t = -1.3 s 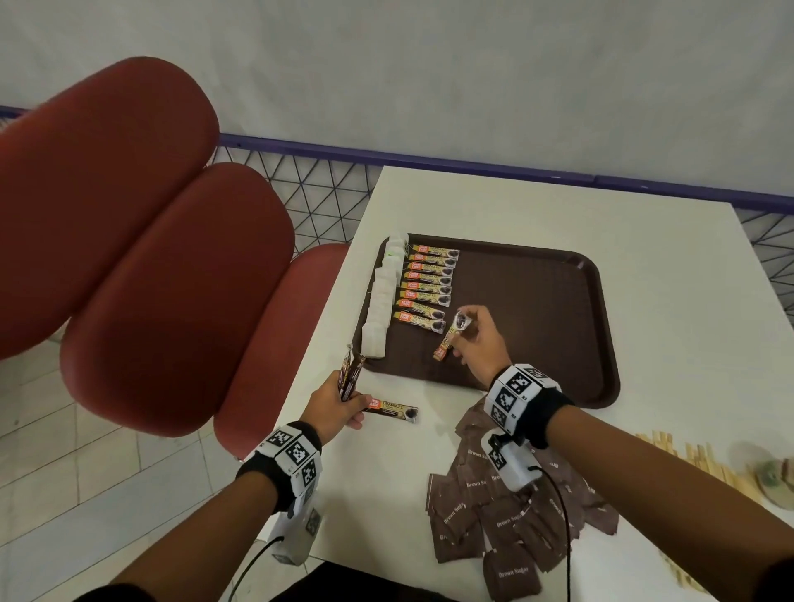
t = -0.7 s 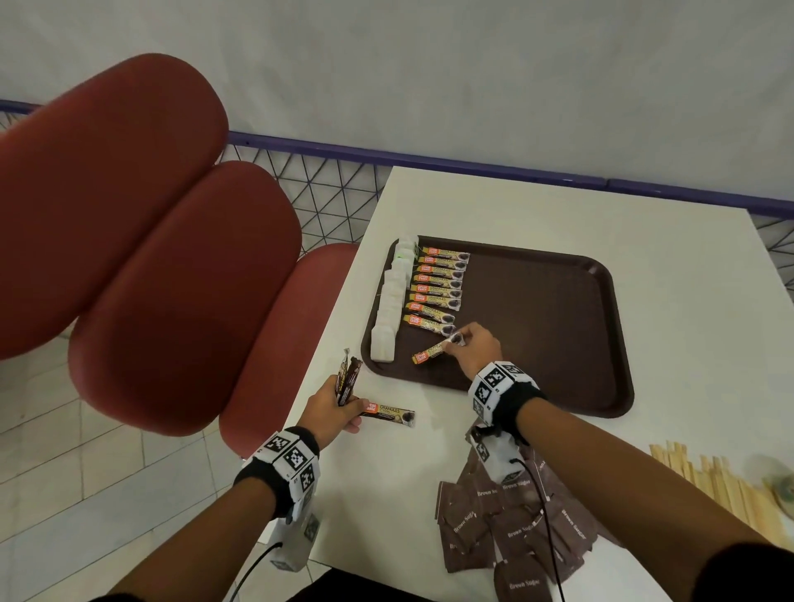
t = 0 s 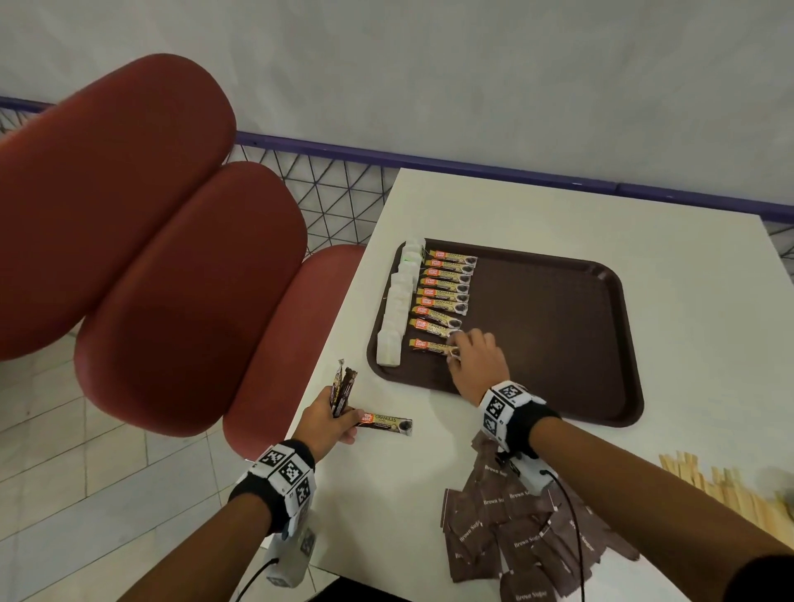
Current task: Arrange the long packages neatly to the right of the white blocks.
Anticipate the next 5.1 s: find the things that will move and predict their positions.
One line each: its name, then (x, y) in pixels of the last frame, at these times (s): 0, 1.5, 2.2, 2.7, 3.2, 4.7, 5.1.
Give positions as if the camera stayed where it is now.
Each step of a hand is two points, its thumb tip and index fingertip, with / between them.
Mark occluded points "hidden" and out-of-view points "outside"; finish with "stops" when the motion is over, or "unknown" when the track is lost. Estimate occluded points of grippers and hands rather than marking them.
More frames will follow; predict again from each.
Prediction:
long yellow stick package: (383, 422) (433, 363) (433, 354) stops
long yellow stick package: (346, 390) (353, 359) (365, 379) (401, 374) (412, 383) (432, 368) (429, 364)
long yellow stick package: (337, 385) (346, 356) (353, 375) (363, 372) (374, 368) (357, 378) (377, 379)
left hand: (361, 411)/(350, 404) (368, 365)/(365, 371) (373, 388)/(370, 384) (402, 389)/(404, 377) (401, 386)/(395, 383) (369, 381)/(371, 373) (384, 388)/(380, 372)
right hand: (449, 351)/(452, 336) (449, 369)/(444, 357) (446, 354)/(444, 340) (416, 372)/(410, 353) (431, 367)/(427, 369) (454, 369)/(467, 356) (449, 360)/(453, 350)

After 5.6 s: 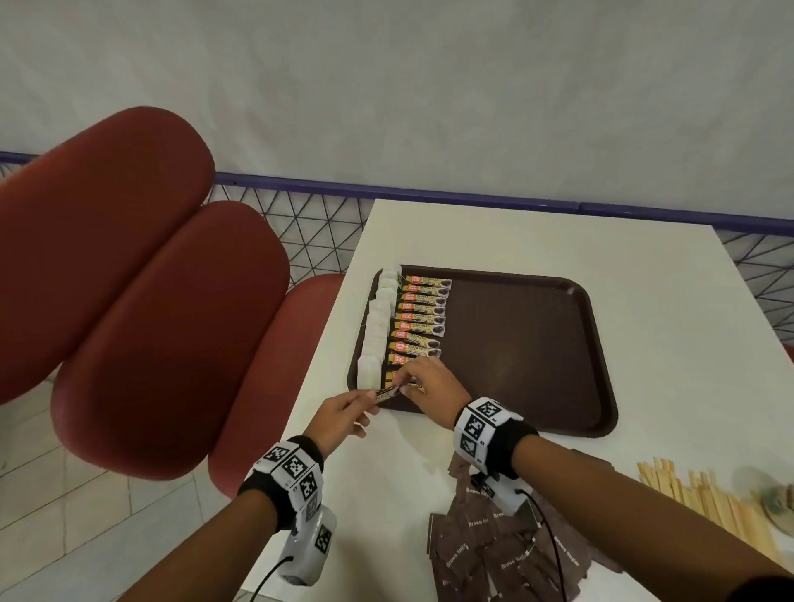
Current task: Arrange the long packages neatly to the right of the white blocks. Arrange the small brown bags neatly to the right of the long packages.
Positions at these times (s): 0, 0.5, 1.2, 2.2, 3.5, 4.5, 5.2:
long yellow stick package: (390, 392) (397, 398) (413, 397) stops
bunch of brown sugar bags: hidden hidden hidden hidden (482, 454) (510, 432) (453, 410)
left hand: (371, 392)/(381, 393) (367, 398)/(368, 394) (393, 408)/(400, 388) (435, 450)/(446, 435) (474, 492)/(471, 448) (447, 403)/(450, 408) (429, 363)/(468, 390)
right hand: (401, 385)/(392, 381) (428, 393)/(419, 392) (438, 397)/(444, 375) (534, 442)/(529, 426) (475, 480)/(486, 433) (513, 433)/(519, 413) (459, 403)/(463, 381)

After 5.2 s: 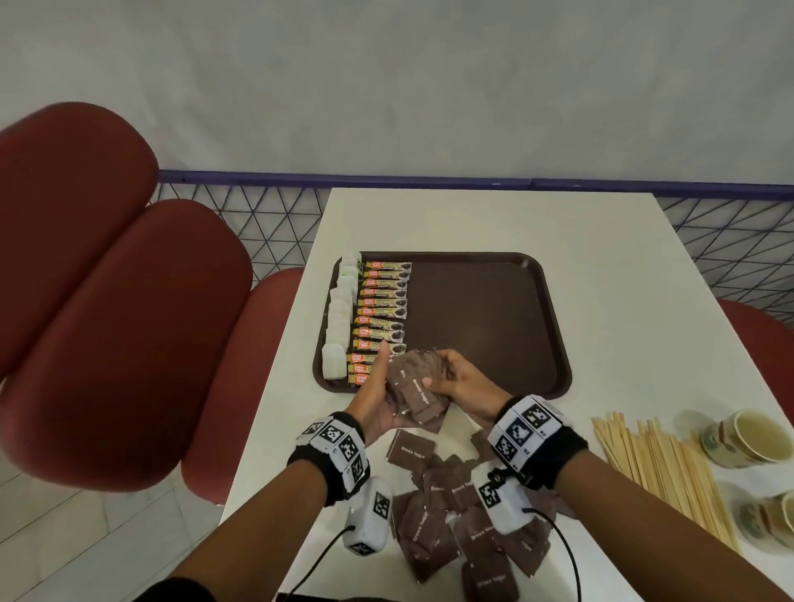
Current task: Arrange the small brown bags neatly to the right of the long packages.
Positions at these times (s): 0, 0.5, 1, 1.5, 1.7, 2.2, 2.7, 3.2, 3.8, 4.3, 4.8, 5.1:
bunch of brown sugar bags: (416, 386) (411, 387) (396, 376) (387, 378) (374, 368) (355, 350) (341, 340) (346, 339) (352, 334) (356, 343) (341, 341) (340, 337)
small brown sugar bag: hidden hidden (413, 370) (418, 359) (434, 324) (435, 272) (428, 265) (428, 264) stops
small brown sugar bag: hidden hidden hidden hidden hidden hidden hidden hidden hidden (375, 330) (435, 285) (434, 266)
left hand: (388, 344)/(429, 366) (411, 365)/(418, 351) (395, 361)/(401, 353) (389, 363)/(391, 352) (369, 353)/(373, 343) (349, 334)/(359, 327) (335, 326)/(346, 319) (340, 332)/(353, 319) (356, 326)/(357, 319) (351, 326)/(356, 319) (342, 337)/(342, 320) (337, 332)/(347, 316)
right hand: (420, 379)/(423, 358) (411, 373)/(409, 357) (399, 376)/(432, 356) (425, 360)/(429, 349) (442, 323)/(446, 318) (443, 273)/(445, 260) (441, 261)/(444, 248) (437, 260)/(449, 249) (358, 332)/(378, 313) (374, 334)/(386, 320) (438, 284)/(436, 280) (436, 265)/(444, 259)

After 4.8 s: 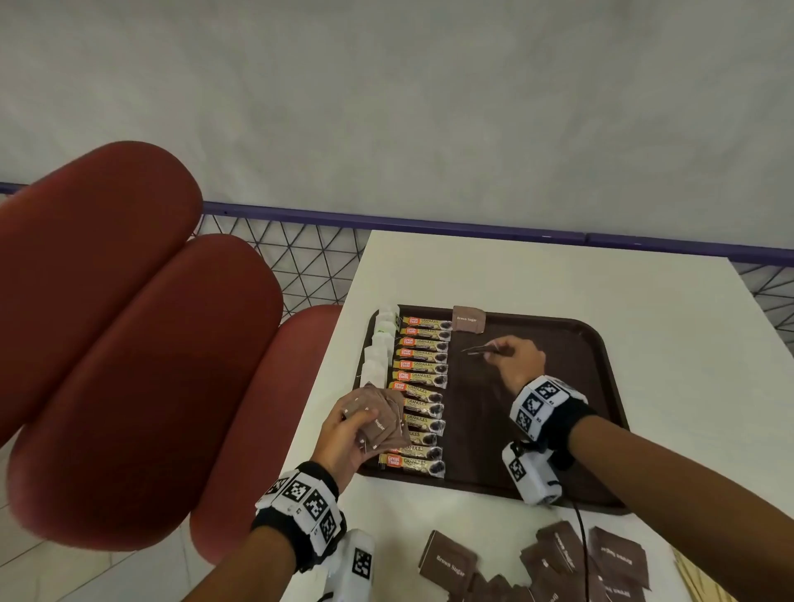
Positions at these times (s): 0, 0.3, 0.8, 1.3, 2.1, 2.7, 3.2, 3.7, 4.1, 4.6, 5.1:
bunch of brown sugar bags: (375, 418) (375, 415) (368, 413) (371, 416) (396, 413) (391, 414) (381, 414) (376, 410) (383, 409) (406, 414) (409, 423)
small brown sugar bag: (479, 350) (477, 325) (468, 327) stops
small brown sugar bag: hidden hidden hidden hidden (409, 401) (444, 365) (468, 334) stops
left hand: (376, 415)/(377, 392) (371, 409)/(384, 391) (363, 408)/(381, 392) (370, 412)/(373, 389) (404, 405)/(392, 389) (387, 409)/(390, 388) (378, 406)/(380, 388) (370, 400)/(376, 386) (383, 403)/(381, 386) (410, 402)/(401, 390) (403, 402)/(404, 397)
right hand: (485, 355)/(483, 350) (483, 330)/(491, 324) (476, 331)/(482, 327) (475, 324)/(492, 318) (403, 414)/(425, 399) (454, 371)/(456, 361) (479, 340)/(481, 332) (478, 335)/(483, 334) (477, 333)/(494, 329) (416, 408)/(431, 391) (421, 405)/(429, 388)

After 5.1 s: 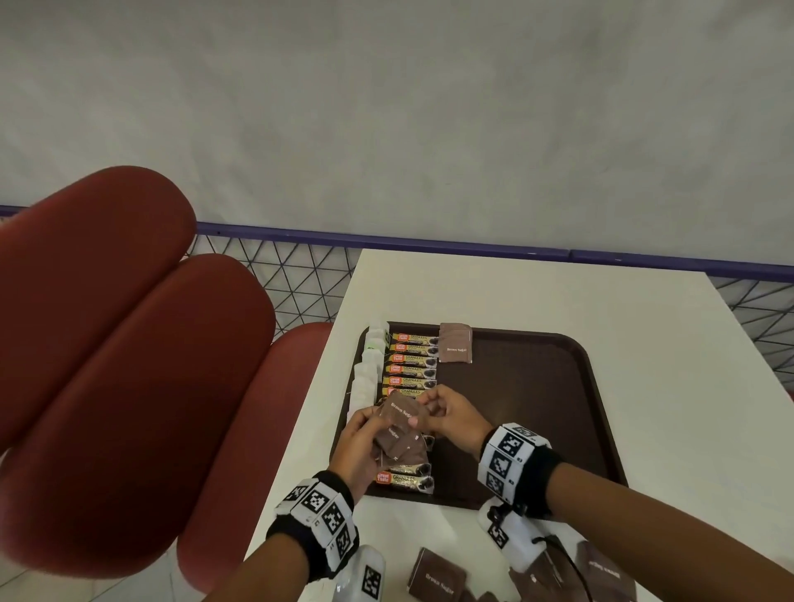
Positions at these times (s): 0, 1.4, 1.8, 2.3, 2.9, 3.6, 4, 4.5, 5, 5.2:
bunch of brown sugar bags: (397, 439) (373, 425) (381, 424) (392, 429) (387, 435) (374, 431) (372, 428) (378, 425) (386, 429) (385, 431)
small brown sugar bag: (403, 411) (455, 359) (454, 358) (454, 353) (454, 353) (454, 353) (454, 353) (454, 353) hidden hidden
small brown sugar bag: hidden hidden (378, 416) (392, 418) (402, 408) (457, 365) (453, 364) stops
small brown sugar bag: hidden hidden hidden hidden hidden (384, 423) (382, 419) (391, 417) (404, 420) (408, 422)
left hand: (391, 418)/(392, 414) (362, 422)/(368, 412) (374, 423)/(373, 407) (393, 422)/(368, 390) (386, 430)/(379, 408) (372, 431)/(367, 409) (369, 426)/(365, 406) (376, 425)/(373, 403) (390, 425)/(379, 405) (390, 423)/(379, 405)
right hand: (409, 422)/(417, 404) (462, 354)/(477, 340) (460, 355)/(474, 343) (400, 417)/(414, 404) (406, 412)/(407, 410) (460, 368)/(464, 359) (463, 360)/(470, 350) (457, 366)/(472, 356) (413, 410)/(421, 410) (406, 432)/(421, 420)

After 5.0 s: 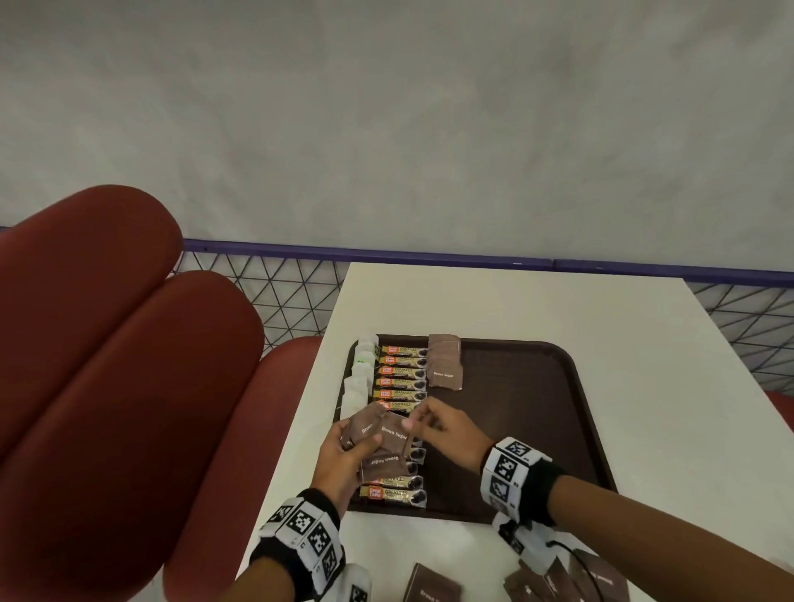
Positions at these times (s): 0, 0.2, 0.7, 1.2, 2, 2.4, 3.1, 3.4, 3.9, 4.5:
bunch of brown sugar bags: (377, 443) (376, 445) (369, 442) (361, 444) (371, 443) (376, 453) (362, 453) (358, 452) (357, 448) (377, 459)
small brown sugar bag: (395, 433) (398, 435) (452, 377) (444, 380) (443, 378) (443, 378) (443, 378) hidden hidden hidden
small brown sugar bag: hidden hidden (368, 424) (360, 424) (374, 424) (384, 427) (447, 387) (444, 390) stops
small brown sugar bag: hidden hidden hidden hidden hidden hidden (368, 440) (365, 439) (366, 436) (388, 436)
left hand: (381, 439)/(369, 418) (380, 437)/(369, 419) (367, 439)/(364, 423) (356, 440)/(354, 425) (370, 444)/(367, 425) (383, 447)/(376, 427) (364, 450)/(357, 430) (359, 448)/(353, 429) (357, 450)/(352, 423) (381, 448)/(373, 421)
right hand: (403, 423)/(411, 423) (396, 445)/(411, 433) (452, 384)/(457, 383) (448, 382)/(455, 380) (411, 398)/(412, 395) (379, 433)/(384, 417) (451, 391)/(459, 388) (452, 393)/(458, 390) (449, 388)/(468, 373) (390, 428)/(399, 421)

